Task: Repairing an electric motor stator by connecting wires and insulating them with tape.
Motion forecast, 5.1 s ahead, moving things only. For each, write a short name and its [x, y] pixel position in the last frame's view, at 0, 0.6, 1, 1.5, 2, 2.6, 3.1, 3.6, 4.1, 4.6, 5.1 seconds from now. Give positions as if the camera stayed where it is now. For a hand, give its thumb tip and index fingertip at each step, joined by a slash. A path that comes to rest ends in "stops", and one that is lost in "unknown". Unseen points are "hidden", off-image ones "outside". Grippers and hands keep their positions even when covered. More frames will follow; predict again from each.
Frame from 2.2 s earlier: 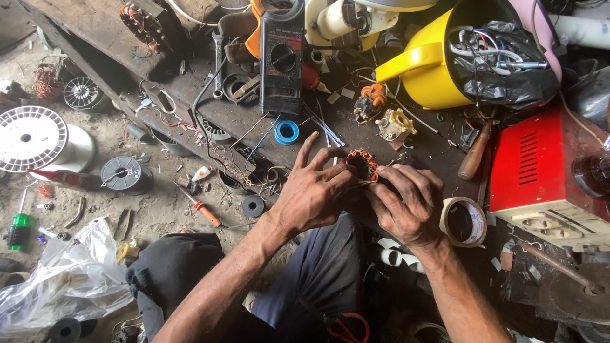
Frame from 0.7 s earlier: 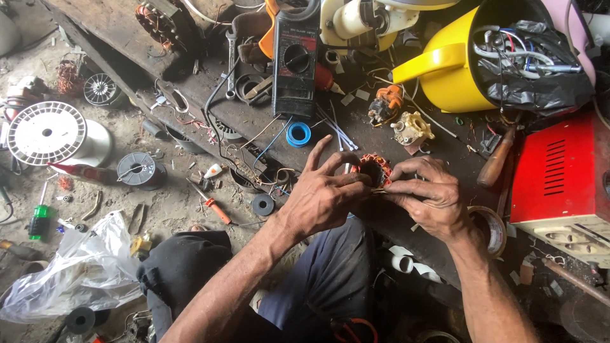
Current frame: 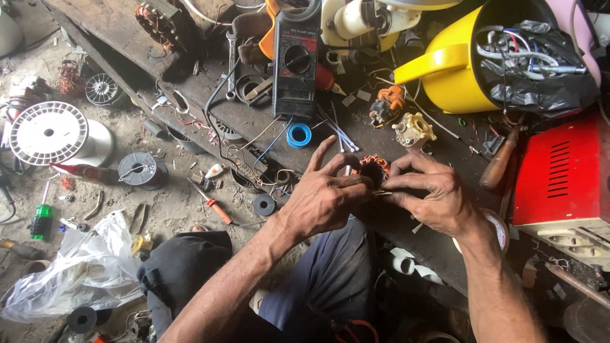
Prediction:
small piece of masking tape: [432, 276] [432, 276] [432, 276] [433, 281] [424, 277] [397, 208] [381, 198] [383, 195] [376, 196] hidden hidden
left hand: [358, 192]/[364, 199] [355, 191]/[367, 198] [360, 194]/[365, 199] [367, 197]/[370, 197] [364, 195]/[370, 195] [364, 192]/[371, 196] [363, 195]/[369, 198] [360, 195]/[370, 197] [356, 193]/[363, 191] stops
right hand: [385, 193]/[380, 188] [385, 193]/[382, 190] [406, 204]/[404, 185] [429, 291]/[440, 292] [423, 283]/[433, 270] [396, 207]/[399, 201] [372, 199]/[378, 193] [369, 198]/[382, 188] [371, 193]/[378, 196] [369, 195]/[372, 187] [369, 197]/[375, 190]

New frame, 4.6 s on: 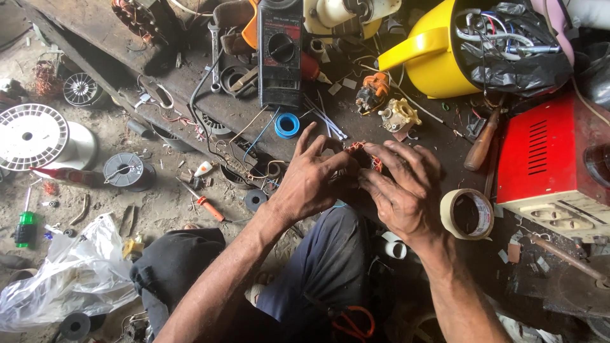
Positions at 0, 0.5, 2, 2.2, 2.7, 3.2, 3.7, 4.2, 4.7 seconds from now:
white zip tie: [329, 121] [329, 121] hidden [320, 116] [334, 94] [356, 103] [414, 129] [371, 263] [365, 233]
left hand: [347, 179]/[350, 172] [354, 187]/[351, 173] [362, 206]/[352, 151] [293, 171]/[289, 178] [264, 154]/[268, 164] [302, 168]/[293, 172] [357, 267]/[354, 256] [378, 256]/[371, 274] [370, 170]/[367, 163]
right hand: [359, 180]/[361, 172] [358, 182]/[365, 175] [383, 133]/[377, 127] [336, 131]/[340, 135] [352, 108]/[354, 108] [377, 114]/[381, 108] [421, 152]/[420, 160] [383, 276]/[377, 276] [375, 234]/[373, 248]

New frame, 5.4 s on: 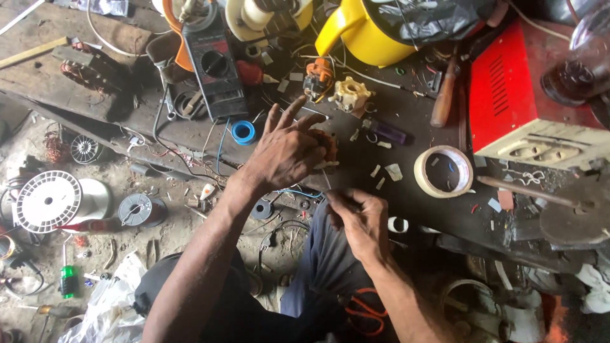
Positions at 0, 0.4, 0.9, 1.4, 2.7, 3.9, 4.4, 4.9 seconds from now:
left hand: [326, 155]/[324, 157] [321, 151]/[325, 145] [322, 169]/[332, 167] [320, 166]/[328, 167] [319, 166]/[328, 168] [315, 166]/[319, 164] stops
right hand: [328, 196]/[326, 202] [316, 189]/[321, 187] [326, 185]/[332, 173] [328, 184]/[334, 173] [328, 184]/[346, 182] [321, 183]/[320, 185] [326, 187]/[325, 187] [325, 176]/[322, 175]

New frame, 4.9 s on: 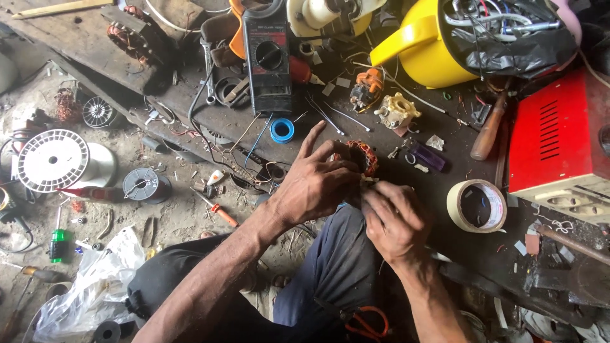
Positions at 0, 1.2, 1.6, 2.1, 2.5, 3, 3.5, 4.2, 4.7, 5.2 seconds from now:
white zip tie: [348, 117] [348, 117] [348, 117] [347, 119] [368, 101] [427, 194] [363, 207] [359, 204] [356, 204] [355, 209]
left hand: [360, 181]/[363, 179] [357, 179]/[361, 178] [361, 185]/[361, 168] [347, 183]/[347, 165] [345, 186]/[350, 171] [341, 219]/[355, 148] [342, 195]/[351, 171] [360, 165]/[362, 152] [342, 172]/[339, 185] [345, 182]/[349, 183]
right hand: [366, 192]/[363, 191] [362, 166]/[366, 164] [412, 160]/[415, 153] [370, 127]/[370, 125] [400, 120]/[396, 114] [421, 217]/[422, 206] [369, 229]/[366, 234] [360, 227]/[354, 229] [355, 226]/[350, 231] [354, 236]/[352, 233]

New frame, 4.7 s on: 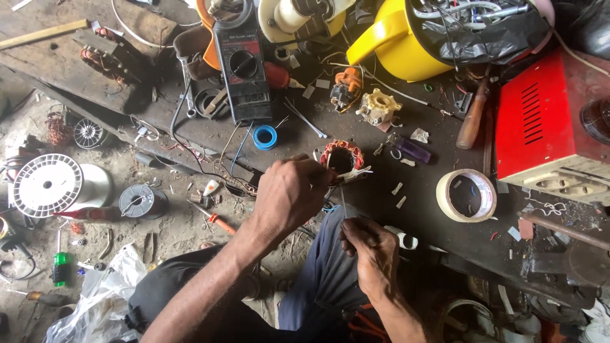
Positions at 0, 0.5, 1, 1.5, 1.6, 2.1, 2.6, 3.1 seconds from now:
white zip tie: [344, 202] [344, 207] [327, 122] [332, 132] [335, 133] [340, 154] [335, 150] [331, 156]
left hand: [325, 172]/[323, 185] [328, 181]/[333, 182] [313, 174]/[316, 186] [331, 193]/[322, 175] [337, 197]/[323, 169] [337, 179]/[341, 174] stops
right hand: [345, 224]/[341, 230] [345, 234]/[344, 231] [354, 158]/[336, 153] [351, 166]/[346, 158] [355, 164]/[350, 162] [358, 172]/[356, 171] [359, 184]/[351, 166] [362, 171]/[350, 171]

